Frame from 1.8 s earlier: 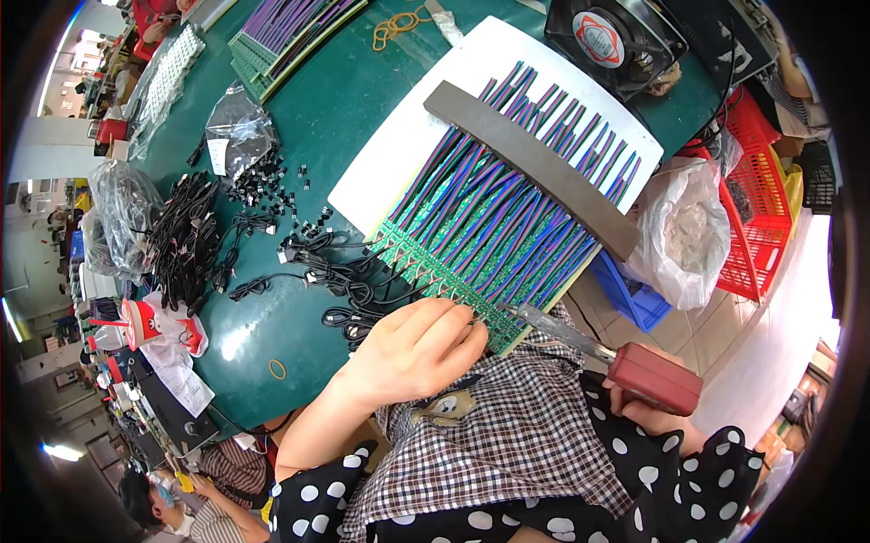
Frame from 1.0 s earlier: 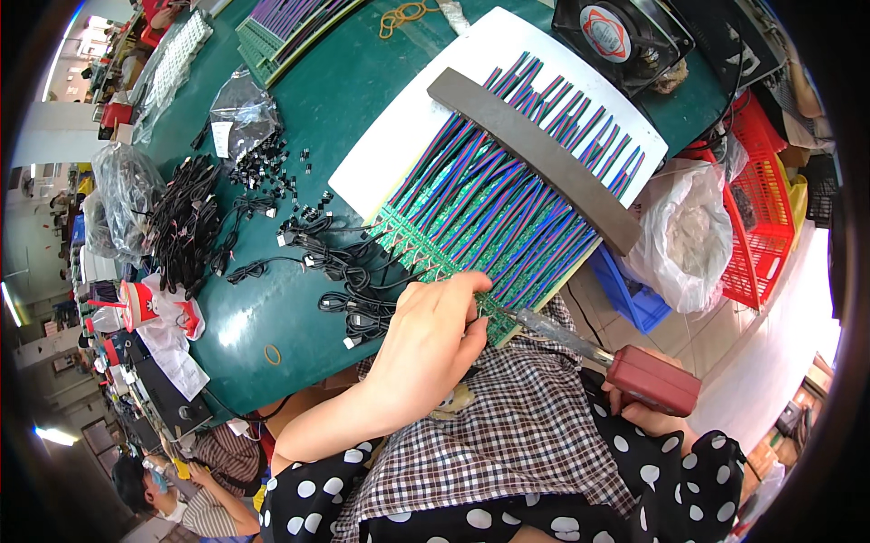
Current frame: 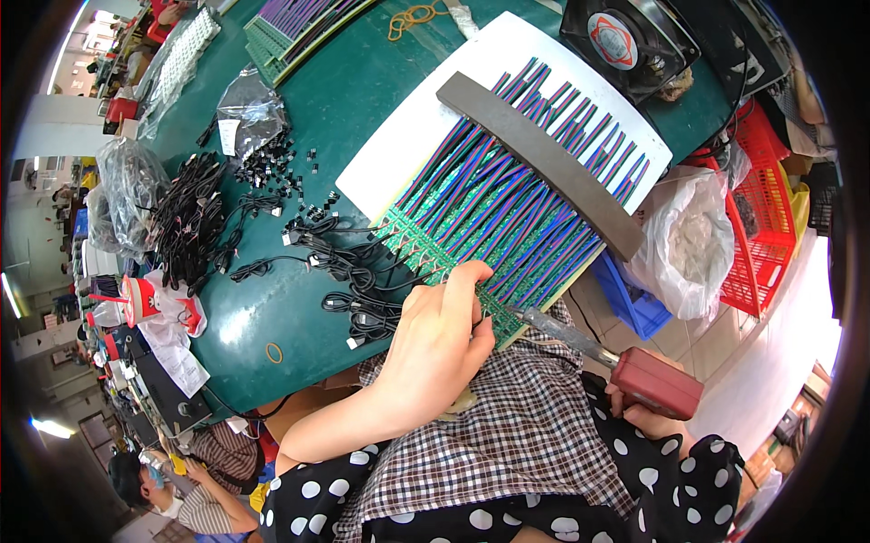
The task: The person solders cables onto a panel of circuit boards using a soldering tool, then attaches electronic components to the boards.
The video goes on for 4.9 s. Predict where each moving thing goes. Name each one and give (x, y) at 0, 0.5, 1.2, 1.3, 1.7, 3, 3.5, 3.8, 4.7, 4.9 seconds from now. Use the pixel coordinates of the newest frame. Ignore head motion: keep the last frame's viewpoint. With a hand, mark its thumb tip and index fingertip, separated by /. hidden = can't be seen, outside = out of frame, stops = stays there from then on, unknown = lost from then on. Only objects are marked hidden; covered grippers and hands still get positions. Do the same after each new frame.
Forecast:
red soldering gun: (646, 379) (640, 382) (765, 208) (761, 168) hidden (607, 319) (619, 319) (571, 318) (668, 373) (652, 384)
bundled black USB cable: (253, 269) (253, 269) (253, 269) (253, 269) (253, 269) (474, 375) (472, 385) (500, 385) (412, 332) (412, 329)
right hand: (615, 419)/(622, 355) (606, 421)/(616, 363) (747, 234)/(750, 211) (737, 178)/(755, 158) unknown

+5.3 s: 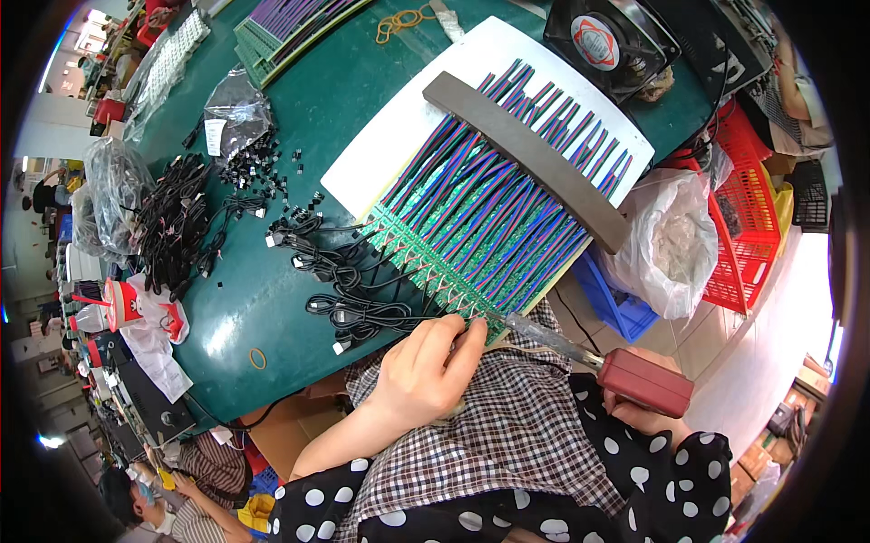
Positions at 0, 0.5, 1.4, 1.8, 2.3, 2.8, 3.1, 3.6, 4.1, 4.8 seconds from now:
red soldering gun: (633, 377) (629, 382) (633, 384) (648, 375) (676, 320) (671, 319) (670, 320) (637, 322) (598, 344) (596, 345)
bundled black USB cable: (394, 327) (395, 326) (399, 330) (392, 324) (377, 325) (360, 327) stops
bundled black USB cable: (213, 247) (213, 247) (213, 247) (213, 247) (213, 247) (208, 246) (203, 278) (427, 415) (494, 387) (478, 405)
left hand: (462, 352)/(479, 318) (462, 346)/(478, 320) (472, 348)/(477, 325) (468, 346)/(477, 320) (391, 317)/(392, 297) (218, 245)/(215, 237) (182, 233)/(181, 227) (471, 356)/(474, 346) (525, 374)/(521, 358) (519, 382)/(522, 379)
right hand: (598, 415)/(612, 352) (602, 407)/(613, 386) (607, 419)/(615, 388) (609, 408)/(616, 361) (665, 360)/(658, 315) (658, 357)/(656, 313) (653, 360)/(651, 319) (562, 375)/(585, 321) (520, 380)/(575, 300) (528, 387)/(592, 298)

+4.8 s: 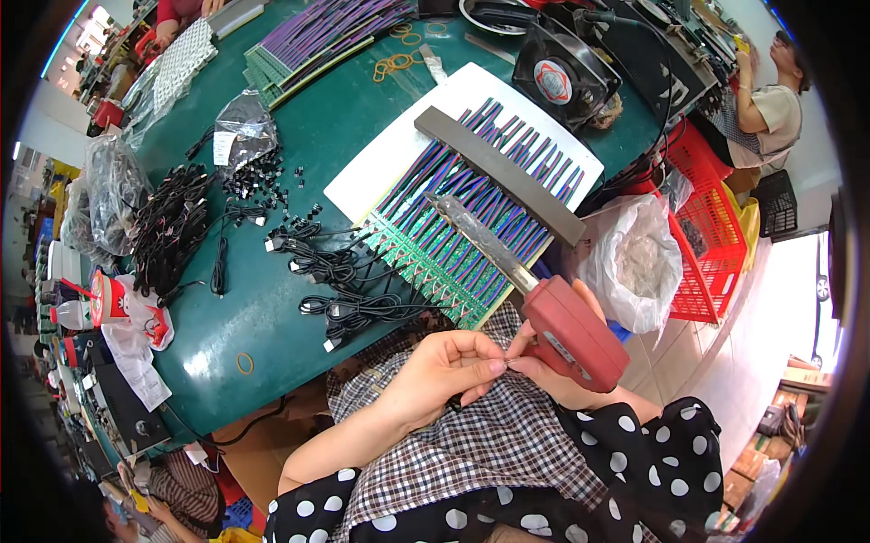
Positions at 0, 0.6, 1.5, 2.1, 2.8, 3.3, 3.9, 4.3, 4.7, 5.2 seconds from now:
red soldering gun: (567, 326) (575, 306) (628, 359) (610, 376) (620, 374) (613, 380) (629, 365) (657, 285) (639, 210) (632, 213)
bundled black USB cable: (465, 391) (483, 378) (456, 333) (456, 336) (455, 340) (463, 342) (465, 342) hidden hidden hidden
left hand: (501, 364)/(503, 364) (499, 361)/(500, 358) (461, 323)/(460, 317) unknown
right hand: (510, 374)/(558, 283) (522, 365)/(572, 260) (588, 396)/(586, 362) (582, 414)/(582, 363) (592, 405)/(587, 383) (586, 416)/(589, 365) (600, 402)/(589, 373) (638, 318)/(630, 278) (634, 240)/(613, 207) (623, 239)/(610, 211)

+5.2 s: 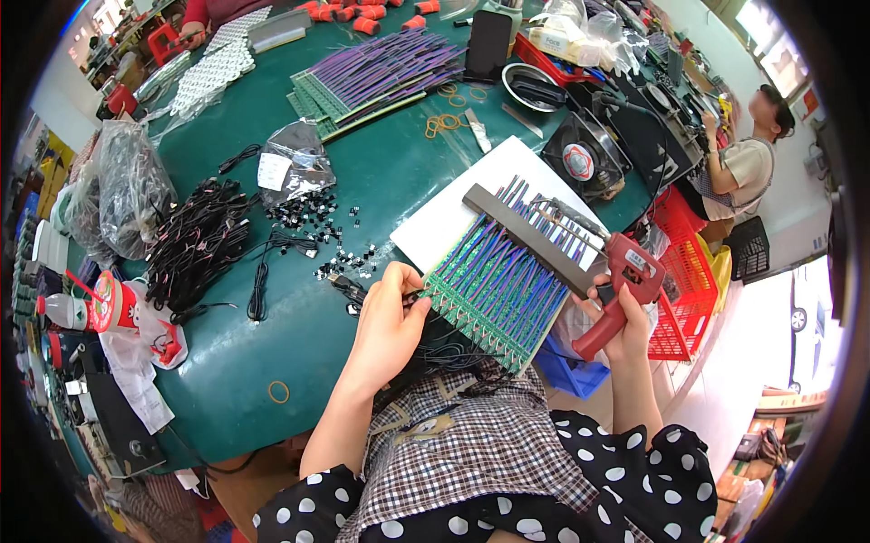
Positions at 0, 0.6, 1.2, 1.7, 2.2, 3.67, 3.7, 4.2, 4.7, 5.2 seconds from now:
red soldering gun: (629, 267) (632, 269) (494, 225) (500, 220) (629, 237) (573, 280) (565, 277) (591, 264) (607, 296) (623, 301)
circuit board panel with purple wires and black cables: (495, 288) (472, 301) (462, 308) (435, 325) (422, 347) hidden hidden hidden hidden hidden
dark metal weight bar: (531, 240) (518, 244) (531, 252) (543, 259) (515, 246) stops
left hand: (420, 301)/(412, 289) (485, 371)/(437, 304) (486, 373)/(432, 305) (459, 347)/(410, 288) (378, 369)/(373, 352) (298, 285)/(299, 285) (299, 291)/(300, 290) (343, 282)/(342, 274) (347, 264)/(348, 255) (340, 268)/(342, 258)
right hand: (623, 287)/(611, 266) (623, 298)/(601, 269) (505, 235)/(465, 216) (513, 228)/(469, 210) (647, 248)/(599, 221) (568, 305)/(549, 279) (564, 303)/(546, 279) (587, 284)/(565, 277) (591, 318)/(581, 301) (608, 321)/(596, 302)

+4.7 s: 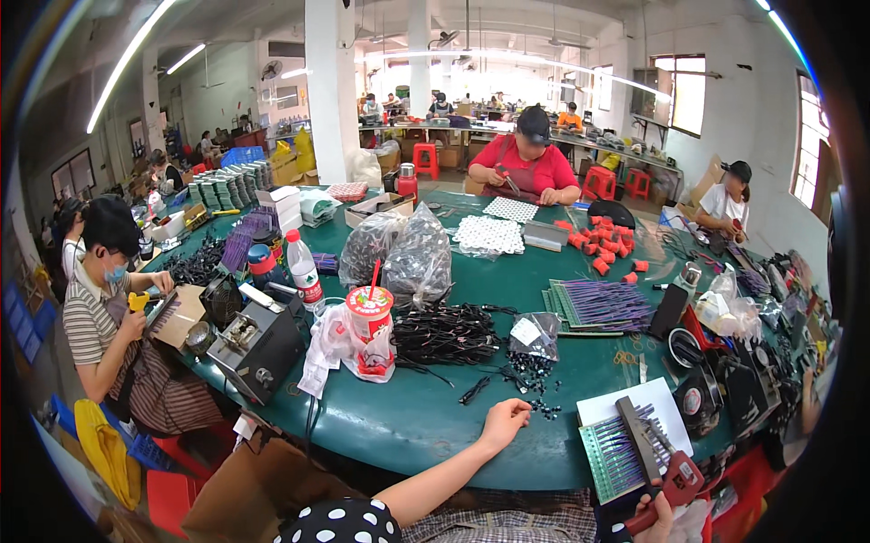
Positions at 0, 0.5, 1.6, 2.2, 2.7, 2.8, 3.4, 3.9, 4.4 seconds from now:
red soldering gun: (677, 478) (686, 486) (681, 474) (676, 433) (684, 427) (685, 426) (683, 445) (673, 450) (664, 477)
dark metal weight bar: (639, 438) (639, 438) (639, 438) (634, 430) (640, 416) (639, 416) (642, 425) stops
left hand: (525, 412)/(528, 408) (521, 411)/(525, 407) (583, 475)/(585, 477) (584, 477)/(590, 475) (579, 477)/(584, 478) (578, 478)/(583, 478) (584, 474)/(589, 474) (563, 453)/(567, 453) (567, 445)/(566, 433)
right hand: (662, 489)/(659, 481) (670, 497)/(668, 486) (671, 484)/(668, 469) (669, 445)/(666, 425) (675, 434)/(671, 416) (677, 433)/(672, 415) (677, 458)/(669, 445) (661, 471)/(658, 454) (644, 496)/(638, 487)

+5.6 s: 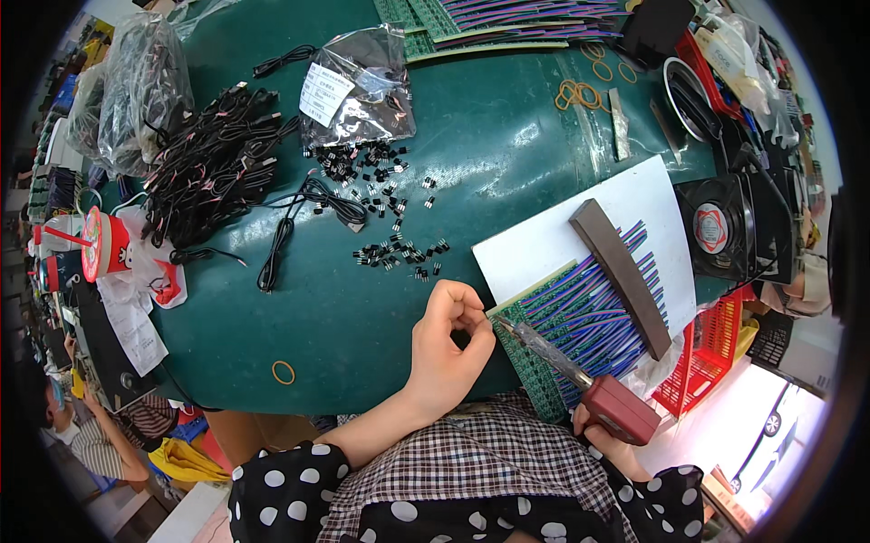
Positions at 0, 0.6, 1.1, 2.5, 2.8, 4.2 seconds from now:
small black electronic component: (488, 316) hidden hidden (495, 335) (491, 328) (492, 326)
right hand: (570, 432)/(578, 411) (570, 434)/(579, 405) (570, 435)/(580, 395) (590, 440)/(584, 404) (585, 440)/(581, 410) (569, 434)/(578, 405)

